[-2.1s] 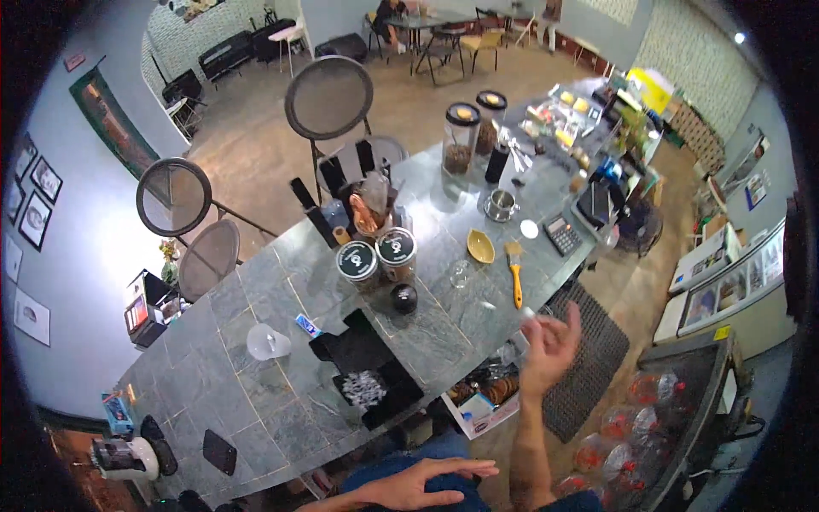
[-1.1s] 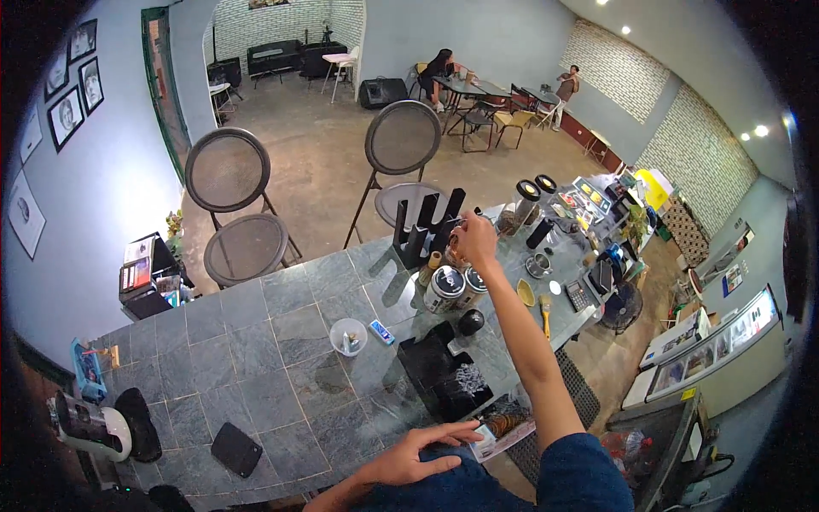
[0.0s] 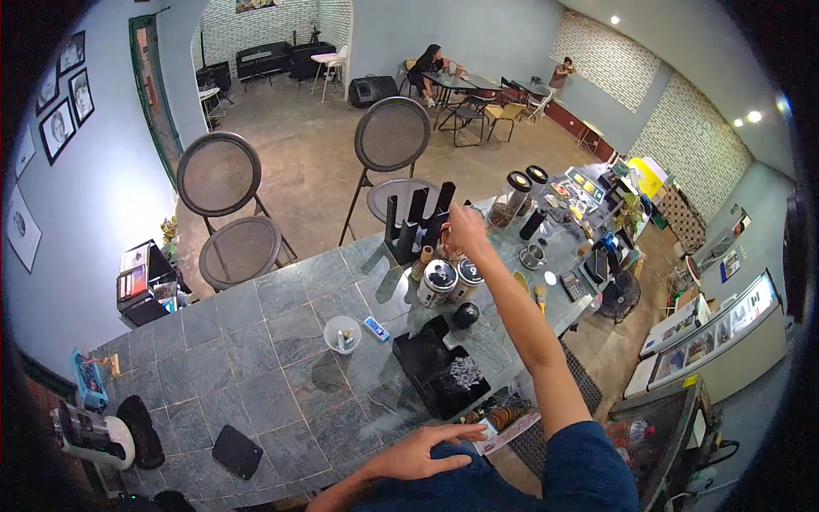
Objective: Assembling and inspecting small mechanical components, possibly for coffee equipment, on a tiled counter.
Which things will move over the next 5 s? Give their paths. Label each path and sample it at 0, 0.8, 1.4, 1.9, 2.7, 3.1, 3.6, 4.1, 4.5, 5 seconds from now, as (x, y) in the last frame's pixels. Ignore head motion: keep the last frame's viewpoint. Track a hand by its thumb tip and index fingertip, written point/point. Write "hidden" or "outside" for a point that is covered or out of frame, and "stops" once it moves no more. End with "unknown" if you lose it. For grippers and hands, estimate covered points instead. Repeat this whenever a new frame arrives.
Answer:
metal scissors: hidden hidden hidden hidden hidden hidden hidden (524, 403) (529, 396) (537, 389)
left hand: (469, 461)/(486, 424) (467, 459)/(481, 424) (463, 454)/(474, 421) (471, 459)/(484, 422) (542, 425)/(537, 425) (516, 419)/(509, 420) (509, 422)/(503, 423) (508, 429)/(504, 426) (525, 425)/(515, 406) (509, 414)/(511, 424)
right hand: (452, 223)/(456, 217) (441, 229)/(443, 227) (435, 229)/(436, 225) (440, 234)/(431, 224) (500, 423)/(499, 424) (519, 411)/(521, 406) (514, 412)/(517, 410) (522, 414)/(524, 415) (508, 439)/(506, 444) (586, 357)/(550, 347)

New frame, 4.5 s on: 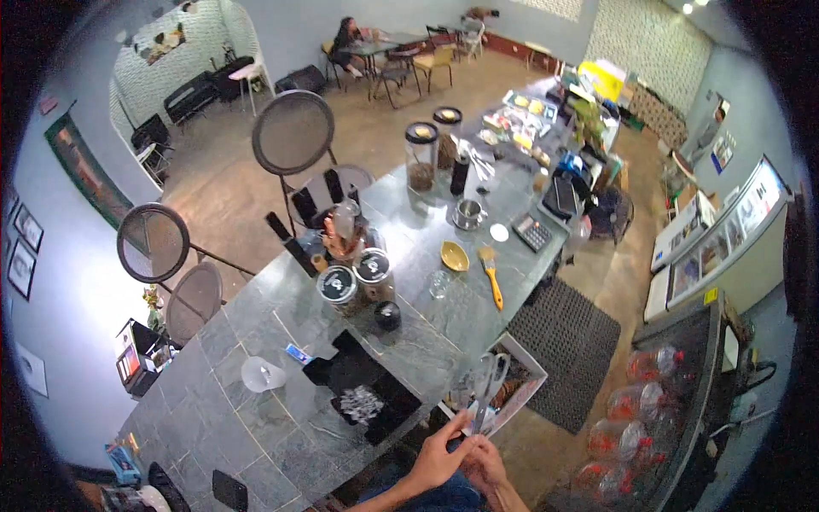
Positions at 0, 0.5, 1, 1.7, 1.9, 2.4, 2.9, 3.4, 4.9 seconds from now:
metal scissors: (486, 394) (436, 428) (360, 403) (307, 348) (311, 236) (337, 213) (340, 227) (346, 225) hidden
left hand: (475, 439)/(464, 414) (417, 451)/(430, 457) (345, 449)/(316, 420) (299, 398)/(282, 378) (302, 391)/(280, 363) (305, 394)/(287, 368) (303, 391)/(287, 364) (316, 399)/(301, 371) (512, 413)/(503, 388)
right hand: (475, 444)/(475, 448) (488, 393)/(434, 380) (463, 303)/(380, 351) (305, 295)/(302, 262) (316, 192)/(319, 171) (329, 193)/(332, 181) (335, 214)/(340, 203) (339, 215)/(348, 213) (517, 373)/(517, 377)

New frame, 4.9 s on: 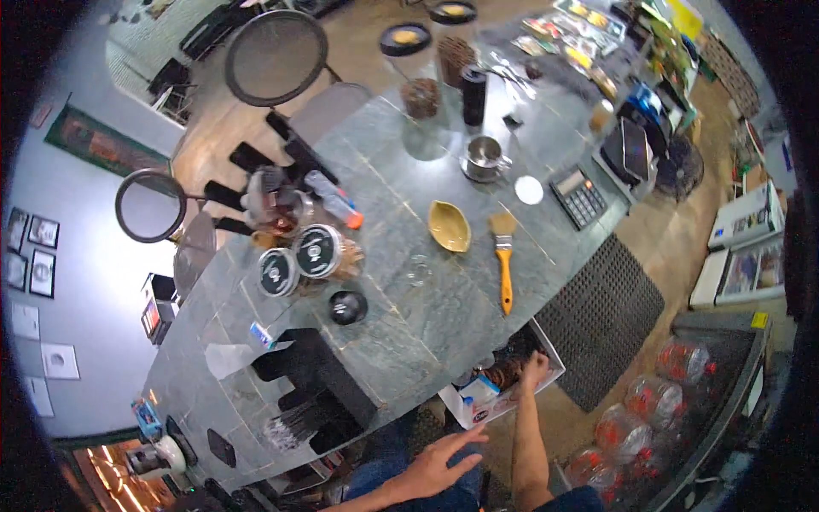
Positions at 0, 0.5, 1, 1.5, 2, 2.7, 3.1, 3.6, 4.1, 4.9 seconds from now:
flat dark rectangular tool: hidden (480, 293) (316, 159) (309, 160) hidden hidden hidden hidden hidden hidden
stack of clear plastic lids: hidden hidden hidden hidden hidden (493, 339) (499, 341) (505, 342) (474, 415) (284, 466)
left hand: (476, 459)/(478, 422) outside outside/(307, 496) (273, 498)/(261, 447) (252, 498)/(246, 448) (420, 463)/(449, 438) (440, 439)/(448, 426) (448, 440)/(453, 423) (442, 487)/(417, 421) (250, 497)/(263, 443)
right hand: (532, 351)/(532, 356) (540, 310)/(529, 314) (316, 134)/(328, 142) (299, 149)/(313, 161) (294, 163)/(302, 176) (505, 382)/(503, 381) (492, 335)/(507, 342) (511, 346)/(512, 348) (489, 433)/(477, 414) (273, 504)/(251, 477)

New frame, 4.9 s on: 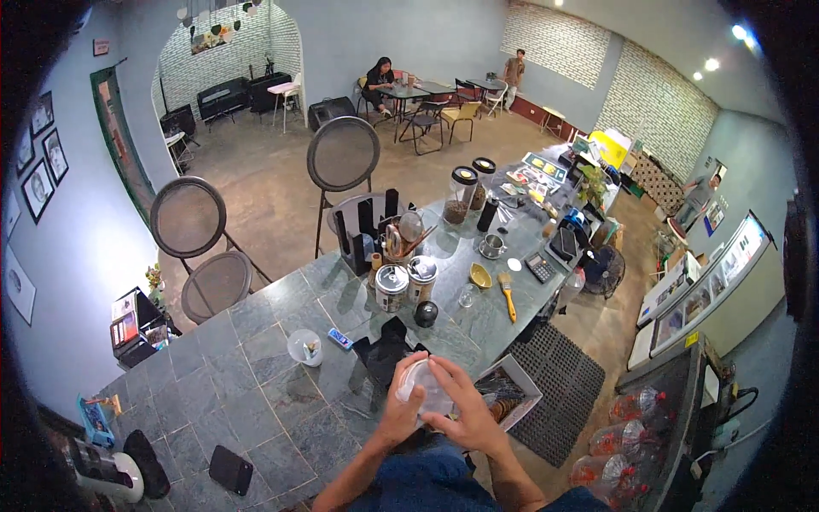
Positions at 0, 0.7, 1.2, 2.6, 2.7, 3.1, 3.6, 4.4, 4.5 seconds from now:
stack of clear plastic lids: (424, 388) (424, 379) (430, 385) (447, 344) (442, 304) (389, 205) (388, 243) hidden hidden
left hand: (425, 390)/(421, 355) (436, 391)/(427, 353) (436, 385)/(446, 361) (426, 351)/(451, 325) (429, 319)/(427, 276) (392, 304)/(350, 269) (384, 315)/(342, 286) (388, 318)/(350, 289) (386, 321)/(346, 293)
right hand: (423, 418)/(434, 362) (414, 412)/(435, 353) (450, 392)/(460, 361) (469, 358)/(433, 320) (462, 315)/(424, 278) (394, 213)/(383, 194) (398, 241)/(389, 239) (398, 247)/(384, 247) (394, 246)/(376, 249)

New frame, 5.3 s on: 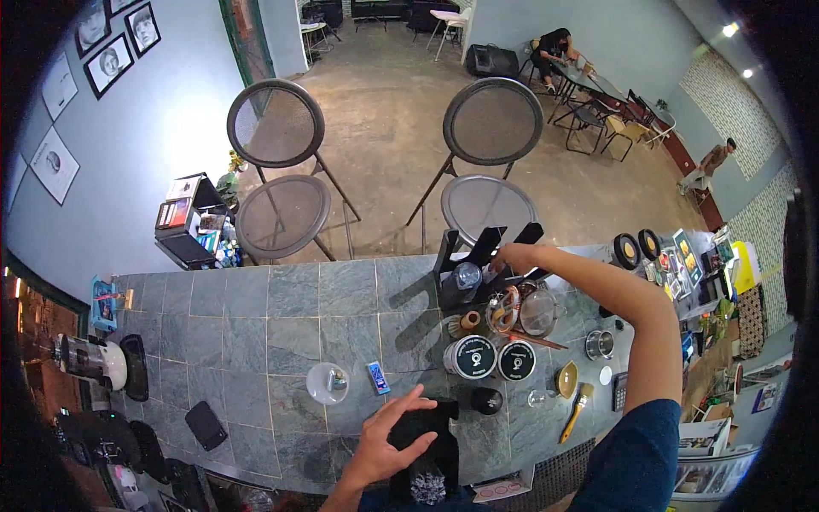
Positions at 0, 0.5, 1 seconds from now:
left hand: (432, 437)/(419, 386) (410, 445)/(397, 401) (391, 478)/(383, 440)
right hand: (508, 276)/(490, 273) (592, 320)/(596, 315) (524, 369)/(553, 335)

